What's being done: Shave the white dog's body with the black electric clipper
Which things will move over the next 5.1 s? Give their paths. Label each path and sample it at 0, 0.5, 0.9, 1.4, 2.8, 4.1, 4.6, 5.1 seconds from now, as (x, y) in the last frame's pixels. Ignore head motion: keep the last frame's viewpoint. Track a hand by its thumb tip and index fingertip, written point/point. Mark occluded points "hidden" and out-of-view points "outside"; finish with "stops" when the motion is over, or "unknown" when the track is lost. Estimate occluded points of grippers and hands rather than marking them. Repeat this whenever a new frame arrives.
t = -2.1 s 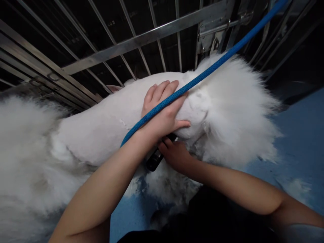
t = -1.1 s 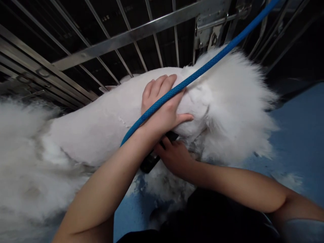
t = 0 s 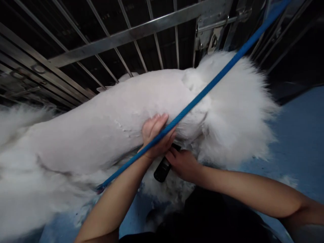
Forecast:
black electric clipper: (166, 164) (181, 163) (173, 154) (170, 159) (159, 150) (159, 151) (151, 160) (151, 151)
partly shaved white dog: (124, 118) (130, 115) (133, 122) hidden (136, 112) (143, 117) stops
left hand: (173, 135)/(175, 124) (154, 136)/(157, 136) (146, 138)/(148, 146) unknown
right hand: (172, 160)/(165, 156) (180, 161)/(170, 160) (170, 156)/(164, 154) (164, 160)/(159, 155) (158, 150)/(152, 149) (157, 151)/(152, 150) (149, 157)/(143, 151) (147, 153)/(143, 146)

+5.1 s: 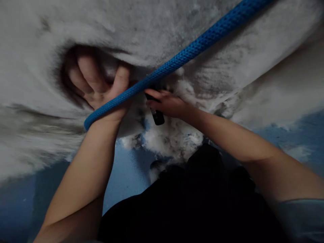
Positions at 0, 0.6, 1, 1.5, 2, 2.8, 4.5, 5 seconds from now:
black electric clipper: (155, 106) (156, 116) (156, 114) (161, 102) (156, 116) (151, 111) (240, 146) (239, 147)
partly shaved white dog: (142, 37) (145, 38) (143, 37) (143, 39) (144, 39) (146, 38) hidden (115, 27)
left hand: (130, 85)/(116, 62) (130, 81)/(120, 63) (128, 77)/(118, 67) (129, 76)/(116, 61) (128, 74)/(116, 62) (123, 71)/(112, 59) unknown
right hand: (149, 109)/(143, 98) (154, 114)/(148, 116) (156, 115)/(148, 114) (158, 106)/(152, 100) (152, 114)/(147, 114) (150, 111)/(144, 109) (248, 150)/(229, 143) (251, 154)/(232, 147)

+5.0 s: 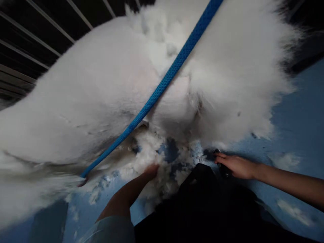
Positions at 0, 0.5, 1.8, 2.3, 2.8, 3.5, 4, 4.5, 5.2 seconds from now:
black electric clipper: (222, 164) hidden hidden hidden hidden hidden outside outside hidden
partly shaved white dog: (101, 105) (101, 105) (86, 117) (88, 112) (89, 118) (82, 125) (81, 128) (87, 125) (88, 119)
left hand: (164, 169)/(163, 166) (146, 162)/(149, 158) (95, 48)/(100, 41) (101, 48)/(106, 44) (106, 49)/(111, 47) (100, 49)/(110, 56) (94, 56)/(105, 61) (88, 53)/(98, 60) (78, 35)/(98, 51)

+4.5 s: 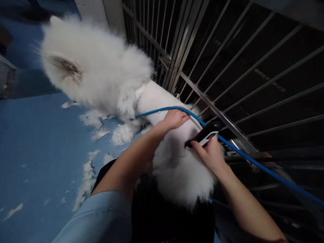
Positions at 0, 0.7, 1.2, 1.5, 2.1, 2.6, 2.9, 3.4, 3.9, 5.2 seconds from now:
black electric clipper: (204, 136) (199, 139) (196, 128) (200, 126) (198, 141) (208, 121) (209, 128) (213, 138) (217, 136) (202, 141)
partly shaved white dog: (157, 108) (164, 111) (163, 111) (162, 110) (160, 109) (158, 105) (155, 105) (155, 105) (154, 103) (154, 103)
right hand: (191, 138)/(201, 133) (182, 140)/(189, 137) (181, 135)/(189, 130) (182, 135)/(190, 131) (185, 142)/(189, 137) (194, 128)/(198, 124) (197, 132)/(203, 127) (202, 136)/(211, 138) (200, 136)/(207, 137) (188, 140)/(192, 137)

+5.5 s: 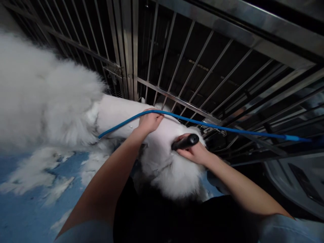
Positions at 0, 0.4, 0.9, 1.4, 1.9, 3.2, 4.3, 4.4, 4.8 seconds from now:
black electric clipper: (185, 142) (190, 148) (191, 146) (198, 145) (191, 150) (170, 113) (203, 179) (206, 179) (193, 165)
partly shaved white dog: (122, 118) (121, 118) (121, 118) (121, 117) (123, 118) (111, 113) hidden hidden hidden
left hand: (163, 115)/(162, 117) (163, 115)/(163, 117) (163, 115)/(162, 118) (163, 116)/(163, 117) (164, 116)/(164, 118) (151, 121)/(148, 114) unknown
right hand: (175, 148)/(177, 139) (180, 153)/(180, 143) (182, 152)/(184, 142) (184, 150)/(191, 142) (183, 157)/(189, 149) (164, 123)/(165, 118) (200, 182)/(197, 175) (202, 183)/(200, 177) (189, 168)/(189, 164)

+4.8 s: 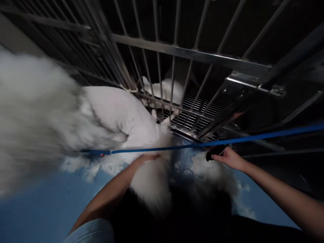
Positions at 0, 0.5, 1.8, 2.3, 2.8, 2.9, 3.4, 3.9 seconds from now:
black electric clipper: (216, 152) (170, 152) (173, 141) (174, 144) (175, 134) (167, 117) (155, 101) (151, 99)
partly shaved white dog: hidden (122, 136) (135, 119) (135, 117) (136, 115) (133, 113) (132, 113) (130, 112)
right hand: (210, 156)/(209, 151) (166, 155)/(166, 151) (169, 142)/(169, 140) (170, 146)/(171, 144) (168, 137)/(169, 134) (159, 122)/(161, 116) (148, 109)/(149, 104) (146, 109)/(149, 103)

